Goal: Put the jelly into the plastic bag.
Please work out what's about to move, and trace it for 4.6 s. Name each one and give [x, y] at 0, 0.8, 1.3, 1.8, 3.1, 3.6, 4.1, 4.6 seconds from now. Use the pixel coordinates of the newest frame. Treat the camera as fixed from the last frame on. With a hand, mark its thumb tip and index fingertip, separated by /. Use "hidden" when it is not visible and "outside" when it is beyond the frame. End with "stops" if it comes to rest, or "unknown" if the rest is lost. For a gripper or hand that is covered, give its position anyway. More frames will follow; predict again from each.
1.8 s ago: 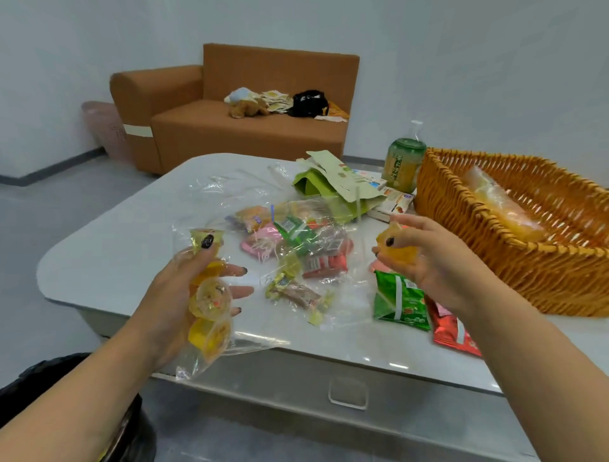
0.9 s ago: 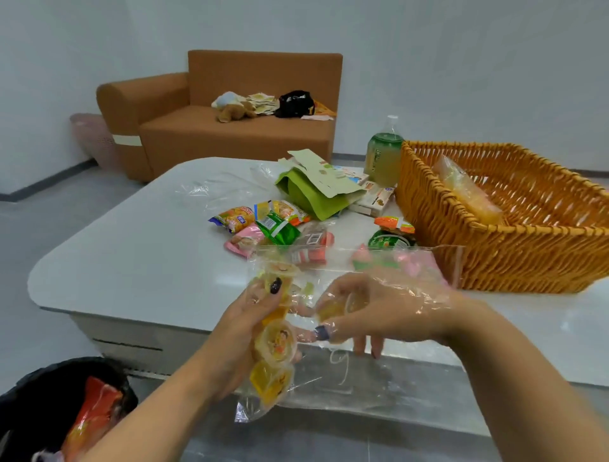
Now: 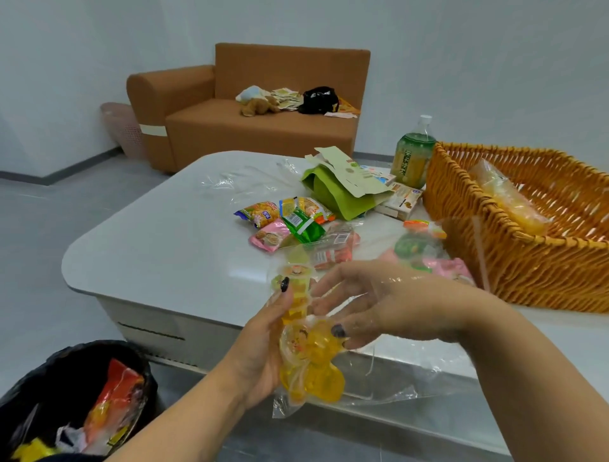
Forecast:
clear plastic zip bag: [347, 324] [291, 252] [278, 236] [281, 253] [344, 311] [342, 307] [337, 301] [329, 303]
orange jelly cups: [324, 364] [287, 295] [271, 277] [274, 289] [319, 342] [314, 340] [310, 339] [306, 346]
pink jelly cup: hidden [384, 254] [380, 242] [387, 245] [329, 267] [312, 263] [309, 265] [304, 270]
pale yellow jelly cup: hidden hidden hidden hidden [360, 293] [351, 282] [316, 306] [308, 315]
left hand: [305, 283]/[329, 288] [248, 247]/[286, 249] [229, 237]/[264, 238] [239, 243]/[274, 252] [307, 278]/[330, 282] [296, 271]/[328, 284] [300, 272]/[329, 288] [301, 290]/[322, 291]
right hand: [337, 332]/[314, 299] [382, 255]/[385, 238] [381, 253]/[381, 232] [388, 254]/[385, 234] [321, 268]/[313, 269] [327, 249]/[313, 255] [340, 303]/[323, 288] [334, 299]/[316, 314]

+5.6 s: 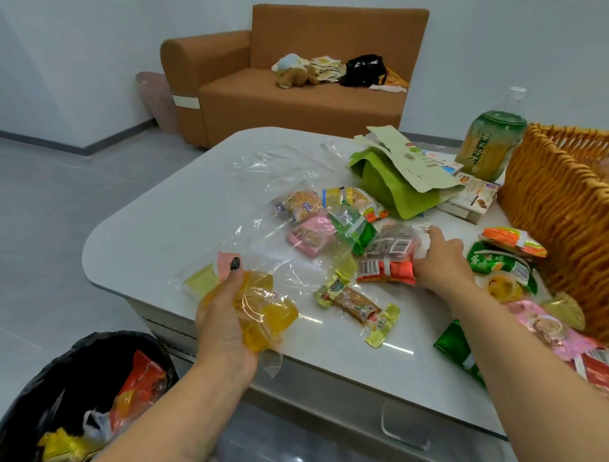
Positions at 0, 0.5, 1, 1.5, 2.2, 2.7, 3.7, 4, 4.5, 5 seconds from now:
clear plastic zip bag: [262, 262] [255, 242] [257, 230] [295, 272] [399, 375] [389, 359] [238, 235] [262, 241] [262, 299] [337, 415]
orange jelly cups: [271, 314] [264, 288] [268, 282] [278, 335] [348, 437] [337, 424] [231, 317] [246, 326] [236, 374] outside
pink jelly cup: [227, 264] [219, 239] [219, 235] [257, 250] [360, 311] [328, 300] [193, 245] [211, 244] [210, 278] [288, 359]
pale yellow jelly cup: hidden hidden hidden hidden [361, 396] [373, 406] [242, 280] [263, 291] [258, 339] outside
pink jelly cup: [422, 243] [439, 244] hidden hidden hidden [410, 323] [215, 263] [234, 268] [229, 310] [301, 418]
light green jelly cup: [344, 268] [344, 268] [343, 266] [397, 225] [410, 331] [359, 304] [216, 224] [238, 230] [240, 270] [329, 359]
light green jelly cup: hidden [335, 247] [335, 247] [335, 247] [335, 247] [335, 247] [336, 246] [322, 267] [400, 191] [369, 346]
left hand: [245, 267]/[253, 271] [234, 239]/[246, 242] [232, 231]/[244, 233] [230, 254]/[278, 266] [336, 329]/[365, 315] [333, 332]/[363, 318] [189, 242]/[231, 244] [208, 242]/[248, 249] [203, 283]/[247, 284] [298, 425]/[342, 374]
right hand: [408, 244]/[424, 231] [436, 232]/[447, 227] [320, 271]/[354, 256] [391, 210]/[399, 235] [387, 338]/[417, 347] [371, 364]/[367, 311] [347, 253]/[338, 234] [311, 265]/[313, 243] [390, 184]/[382, 174] [335, 363]/[343, 301]

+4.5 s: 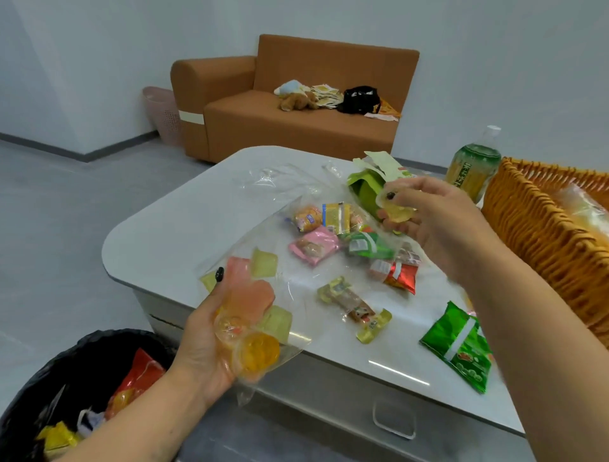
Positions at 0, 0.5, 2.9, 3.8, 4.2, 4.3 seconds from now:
clear plastic zip bag: [281, 291] [348, 376] [352, 387] [378, 419] [425, 436] [436, 443]
orange jelly cups: [257, 352] [323, 458] [363, 454] outside outside outside
pink jelly cup: [237, 271] [310, 331] [314, 354] [333, 370] [372, 374] [378, 381]
pale yellow jelly cup: [276, 324] [353, 425] [373, 417] outside outside outside
pink jelly cup: [252, 298] [319, 379] [341, 395] [363, 430] [400, 452] [408, 455]
light green jelly cup: [264, 264] [346, 337] [342, 346] [370, 366] hidden hidden
light green jelly cup: [398, 205] [374, 324] [359, 351] [391, 376] [423, 401] hidden
orange jelly cup: hidden hidden [455, 277] [536, 397] outside outside
pale yellow jelly cup: [534, 316] [534, 316] hidden outside outside outside
left hand: [235, 272]/[266, 279] [324, 372]/[349, 351] [331, 392]/[347, 357] [355, 426]/[360, 366] [397, 425]/[400, 377] [406, 442]/[417, 391]
right hand: [390, 198]/[383, 190] [349, 331]/[353, 288] [452, 275]/[459, 266] [518, 371]/[517, 389] outside outside/[460, 456]

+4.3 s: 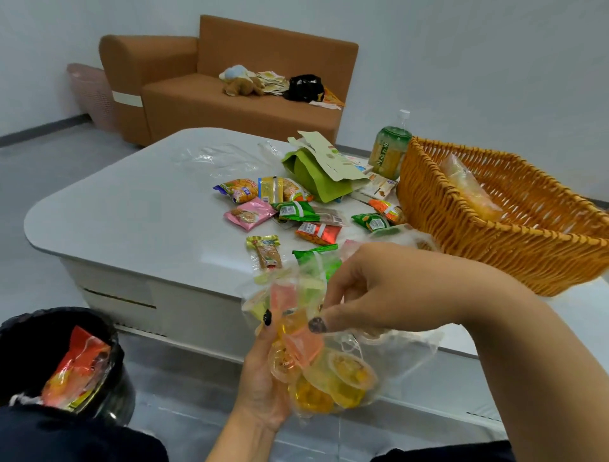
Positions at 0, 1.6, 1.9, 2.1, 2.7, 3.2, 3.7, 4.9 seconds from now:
clear plastic zip bag: [324, 333] hidden hidden hidden [262, 241] [311, 218] [342, 257] [335, 242]
orange jelly cups: [312, 394] hidden hidden hidden [273, 290] [329, 278] [398, 280] [370, 272]
pink jelly cup: [283, 296] hidden hidden hidden [216, 234] [252, 222] hidden hidden
pale yellow jelly cup: [322, 371] hidden hidden hidden [275, 263] hidden hidden hidden
pink jelly cup: [303, 345] hidden hidden hidden [247, 258] [299, 249] [364, 282] [346, 274]
light green jelly cup: hidden hidden hidden hidden [274, 234] [329, 217] [346, 255] hidden
orange jelly cup: [350, 378] hidden hidden hidden [296, 255] [353, 240] [381, 246] [369, 244]
small green snack packet: [295, 211] hidden [299, 222] [312, 233] stops
pink snack packet: [250, 213] [250, 213] [257, 222] [265, 222] stops
yellow, blue and white snack packet: [270, 189] [273, 190] [286, 210] [291, 213] stops
right hand: [304, 324]/[324, 323] [260, 210]/[265, 201] [282, 224]/[286, 214] [302, 210]/[314, 197] [355, 181]/[330, 200] [374, 187]/[358, 188] [388, 187]/[371, 190] [393, 203]/[378, 207]

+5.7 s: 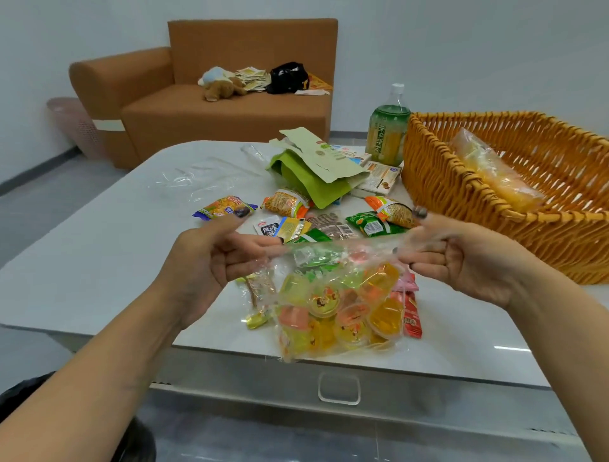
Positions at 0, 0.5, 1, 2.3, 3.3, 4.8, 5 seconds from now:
clear plastic zip bag: [338, 297] [340, 307] [333, 314] [319, 321] [331, 320] stops
pink jelly cup: [352, 322] [352, 321] [348, 320] hidden [344, 324] [340, 313] [339, 319]
left hand: [252, 227]/[269, 256] [282, 273]/[273, 247] [268, 282]/[282, 268] [306, 304]/[293, 284] [318, 361]/[278, 292] [318, 352]/[285, 278] [313, 365]/[282, 279]
right hand: [415, 223]/[395, 241] [408, 284]/[390, 256] [390, 285]/[383, 253] [308, 379]/[313, 302] [340, 369]/[373, 297] [341, 357]/[364, 304] [347, 366]/[352, 305]

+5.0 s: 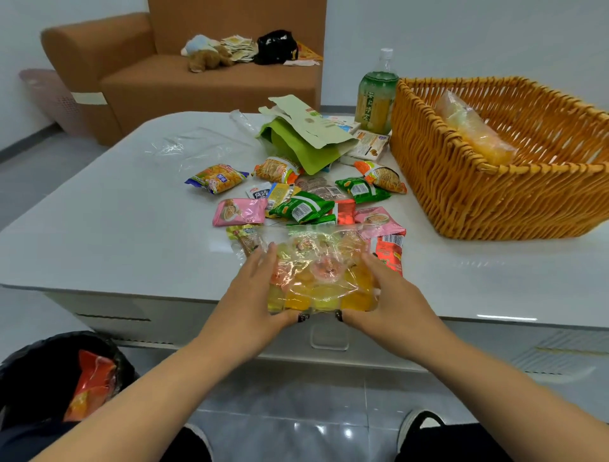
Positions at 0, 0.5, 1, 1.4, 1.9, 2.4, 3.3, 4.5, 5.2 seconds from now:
clear plastic zip bag: [322, 271] [319, 284] [321, 291] [319, 291] [321, 292] [317, 269] [323, 260] [317, 300] [365, 213]
pink jelly cup: [327, 268] [326, 279] [326, 283] [328, 285] [327, 284] [329, 258] [316, 244] hidden hidden
left hand: [304, 310]/[274, 235] [281, 270]/[282, 284] [294, 278]/[292, 295] [287, 275]/[288, 289] [282, 280]/[287, 289] [265, 259]/[283, 264] [265, 241]/[301, 227] [266, 226]/[300, 237] [302, 179]/[347, 176]
right hand: [335, 306]/[340, 254] [352, 281]/[360, 280] [369, 260]/[370, 270] [384, 261]/[380, 269] [363, 275]/[371, 279] [376, 265]/[351, 257] [397, 273]/[354, 245] [326, 313]/[313, 270] [366, 240]/[386, 175]

